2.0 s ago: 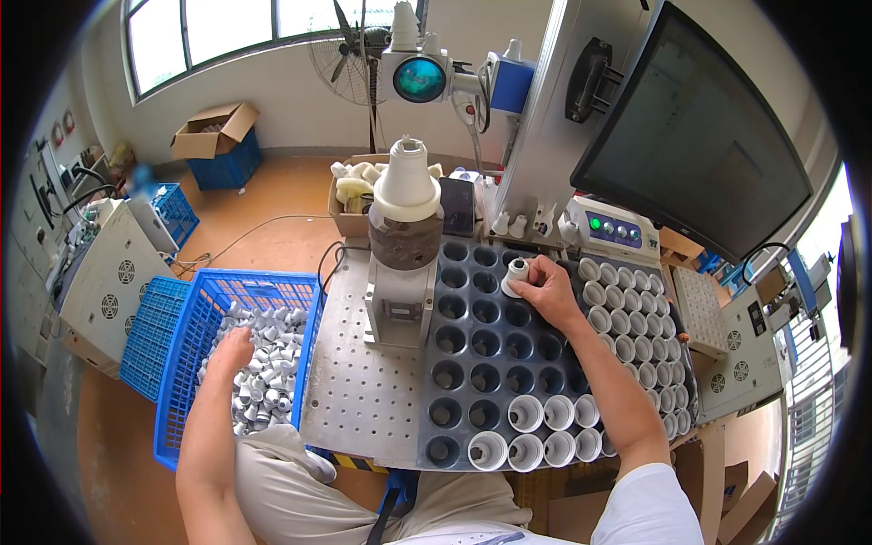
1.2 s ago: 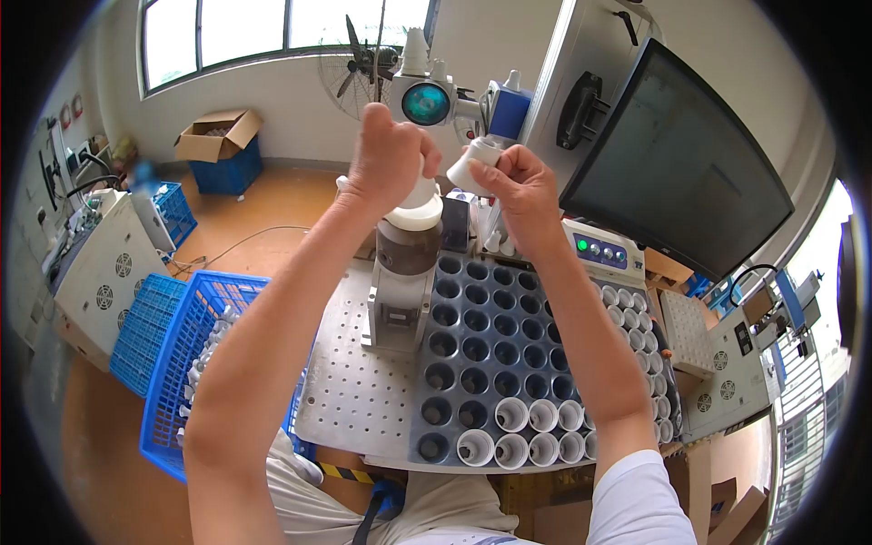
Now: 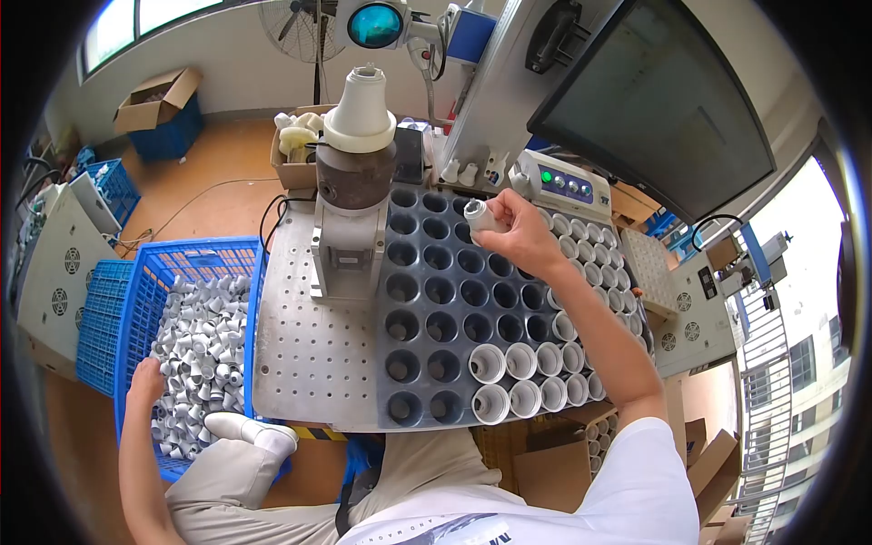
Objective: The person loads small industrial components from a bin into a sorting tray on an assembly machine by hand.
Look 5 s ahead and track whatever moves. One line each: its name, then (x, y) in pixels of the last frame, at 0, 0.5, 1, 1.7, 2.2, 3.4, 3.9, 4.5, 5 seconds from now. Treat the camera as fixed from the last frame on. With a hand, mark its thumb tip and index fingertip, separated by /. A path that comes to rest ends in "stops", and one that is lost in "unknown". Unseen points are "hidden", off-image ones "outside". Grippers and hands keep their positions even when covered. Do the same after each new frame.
white plastic lamp cup: (481, 219) (474, 229) (475, 227) (474, 228) (475, 228) (361, 100) stops
white plastic lamp cup: (486, 362) (486, 362) (486, 362) (486, 362) (486, 362) (486, 362) (488, 355) (472, 224) (466, 222)
left hand: (155, 373)/(155, 370) (165, 336)/(167, 333) (193, 309)/(195, 305) (190, 309)/(193, 306) (193, 274)/(193, 271) (143, 290)/(141, 287) (155, 317)/(154, 314) (158, 327)/(160, 325) (164, 319)/(161, 314)
right hand: (478, 243)/(495, 226) (470, 239)/(496, 235) (475, 235)/(493, 236) (474, 235)/(492, 235) (474, 235)/(490, 236) (372, 128)/(403, 138) (479, 373)/(492, 342) (469, 237)/(479, 216) (464, 236)/(483, 227)

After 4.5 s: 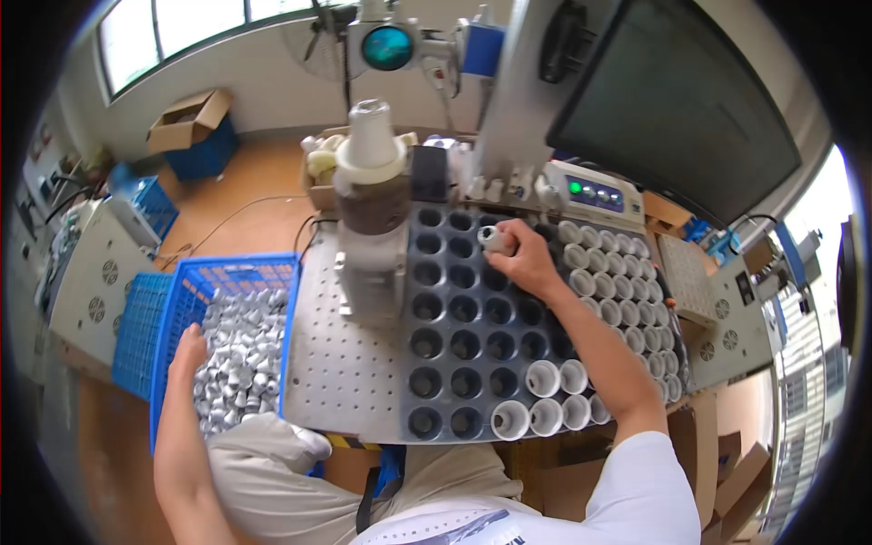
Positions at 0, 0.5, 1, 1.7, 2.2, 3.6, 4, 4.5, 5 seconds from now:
white plastic lamp cup: (496, 241) (490, 240) (492, 241) (494, 238) (495, 236) (369, 135) stops
white plastic lamp cup: (568, 233) (568, 233) (568, 233) (568, 233) (568, 233) (568, 233) (568, 233) (571, 223) (513, 229)
left hand: (196, 338)/(198, 336) (201, 331)/(198, 327) (267, 308)/(275, 295) (279, 93)/(297, 96) (285, 82)/(298, 89) (212, 324)/(222, 314) (352, 358)/(359, 357) stops
right hand: (493, 255)/(502, 234) (487, 255)/(506, 245) (488, 254)/(510, 245) (492, 255)/(504, 237) (492, 253)/(505, 238) (535, 231)/(540, 225) (612, 255)/(618, 234) (564, 223)/(566, 204) (513, 240)/(530, 225)

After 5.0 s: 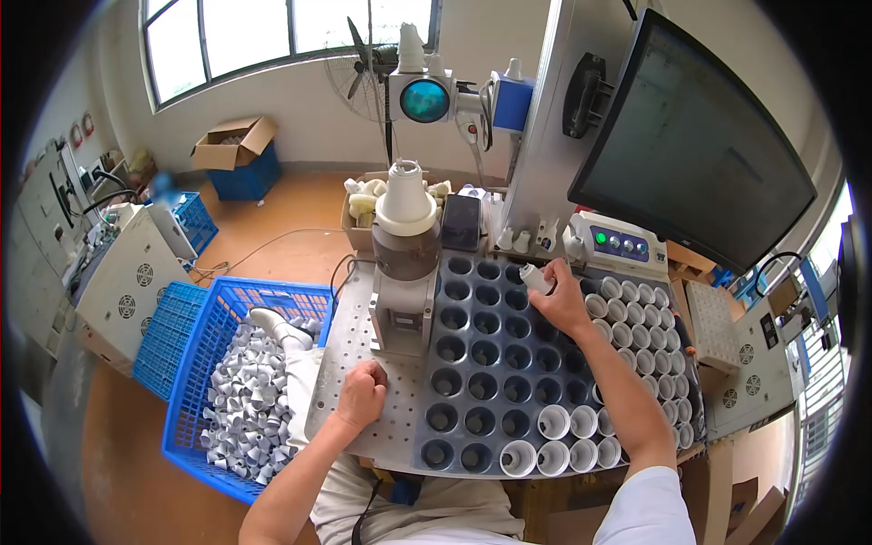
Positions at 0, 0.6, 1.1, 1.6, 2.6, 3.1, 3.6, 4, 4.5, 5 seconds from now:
white plastic lamp cup: (405, 191) (405, 191) (405, 191) (405, 191) (405, 191) (405, 191) (405, 191) (405, 191) (245, 253) hidden
white plastic lamp cup: (535, 279) (538, 280) (538, 280) (538, 280) (538, 281) (538, 282) (538, 283) (538, 264) (405, 191) (406, 191)
left hand: (374, 385)/(379, 385) (371, 387)/(378, 385) (371, 387)/(378, 385) (371, 387)/(377, 386) (372, 387)/(378, 386) (373, 386)/(378, 385) (367, 387)/(374, 387) (312, 243)/(333, 236) (231, 230)/(252, 240) (170, 415)/(174, 421)
right hand: (535, 290)/(552, 277) (534, 291)/(553, 278) (532, 291)/(553, 281) (533, 291)/(555, 282) (533, 292)/(554, 281) (534, 293)/(553, 282) (534, 292)/(554, 283) (535, 272)/(554, 271) (391, 207)/(423, 208) (600, 298)/(607, 278)

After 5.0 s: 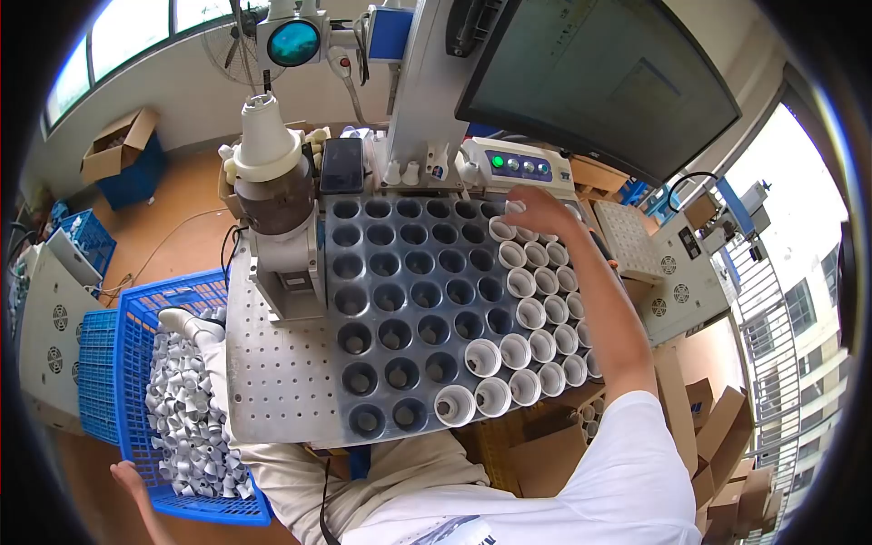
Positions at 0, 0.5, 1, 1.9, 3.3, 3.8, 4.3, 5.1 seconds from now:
white plastic lamp cup: (263, 129) (263, 129) (263, 129) (263, 129) (263, 132) (105, 358) hidden hidden
white plastic lamp cup: (503, 228) (484, 233) (494, 220) (426, 208) (387, 88) (262, 132) stops
white plastic lamp cup: (515, 208) hidden hidden hidden hidden hidden (514, 208) (394, 219)
left hand: (121, 461)/(126, 466) (262, 317)/(264, 323) (266, 324)/(266, 327) (266, 329)/(263, 332) (241, 96)/(239, 97) (93, 342)/(96, 343) (114, 376)/(117, 374) (266, 320)/(265, 323)
right hand: (507, 218)/(511, 197) (482, 234)/(481, 216) (493, 227)/(491, 205) (421, 214)/(426, 197) (382, 84)/(387, 71) (244, 142)/(257, 131) (508, 211)/(513, 189) (396, 232)/(402, 207)

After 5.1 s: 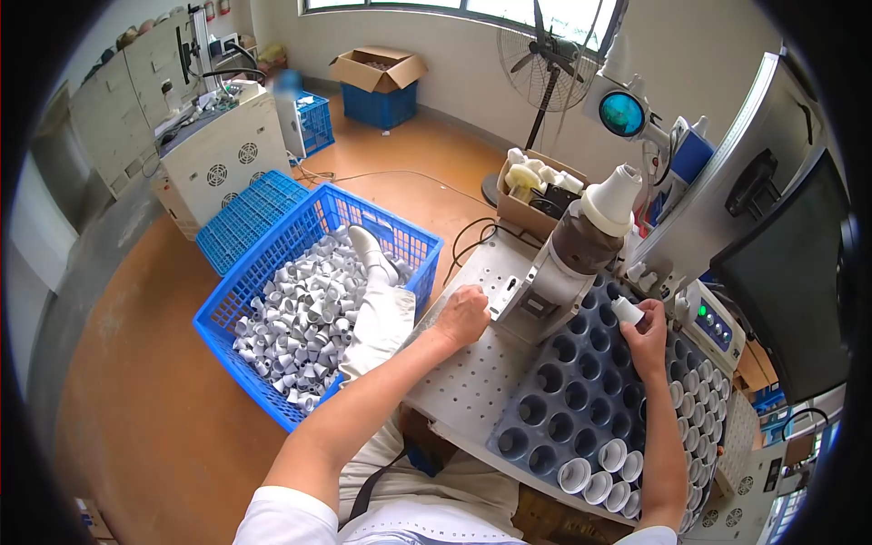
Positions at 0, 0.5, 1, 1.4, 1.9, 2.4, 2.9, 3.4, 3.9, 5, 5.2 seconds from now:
white plastic lamp cup: (616, 193) (616, 193) (616, 193) (616, 193) (616, 193) (615, 196) (257, 288) hidden hidden hidden hidden
white plastic lamp cup: (628, 312) (632, 320) (633, 320) (632, 320) (633, 320) (671, 201) (618, 194) stops
white plastic lamp cup: (706, 386) (706, 386) (706, 386) (706, 386) (706, 386) (706, 386) (706, 386) (694, 380) (665, 344) (636, 330) (635, 330)
left hand: (483, 312)/(479, 313) (483, 315)/(477, 315) (479, 315)/(476, 316) (478, 313)/(476, 315) (474, 261)/(478, 271) (628, 169)/(626, 188) (248, 252)/(248, 258) (341, 260)/(340, 266) (421, 245)/(415, 247) (433, 256)/(433, 253) (427, 252)/(426, 247)
right hand: (626, 323)/(640, 308) (625, 326)/(640, 321) (627, 328)/(644, 325) (627, 327)/(643, 324) (629, 327)/(645, 329) (682, 198)/(693, 226) (648, 249)/(652, 248) (686, 383)/(697, 371) (663, 351)/(673, 331) (629, 342)/(648, 332) (629, 342)/(646, 332)

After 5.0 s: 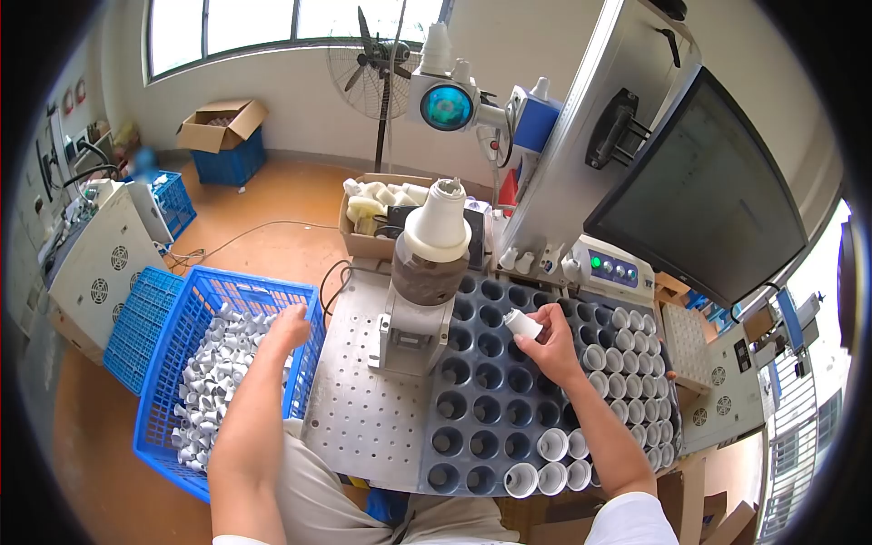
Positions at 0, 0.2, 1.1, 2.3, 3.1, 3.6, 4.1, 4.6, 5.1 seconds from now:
white plastic lamp cup: (523, 324) (522, 325) (534, 300) (441, 211) stops
white plastic lamp cup: (594, 357) (594, 357) (594, 357) (594, 357) (589, 315) (580, 316) stops
left hand: (302, 320)/(302, 316) (295, 317)/(293, 312) (347, 195)/(344, 185) (263, 287)/(258, 286) (285, 315)/(287, 314) (242, 304)/(243, 302) (268, 301)/(270, 297) (280, 298)/(283, 296) (296, 299)/(293, 294)
right hand: (520, 338)/(537, 320) (520, 338)/(536, 321) (533, 306)/(548, 305) (582, 298)/(584, 296) (601, 326)/(606, 303) (582, 329)/(596, 317) stops

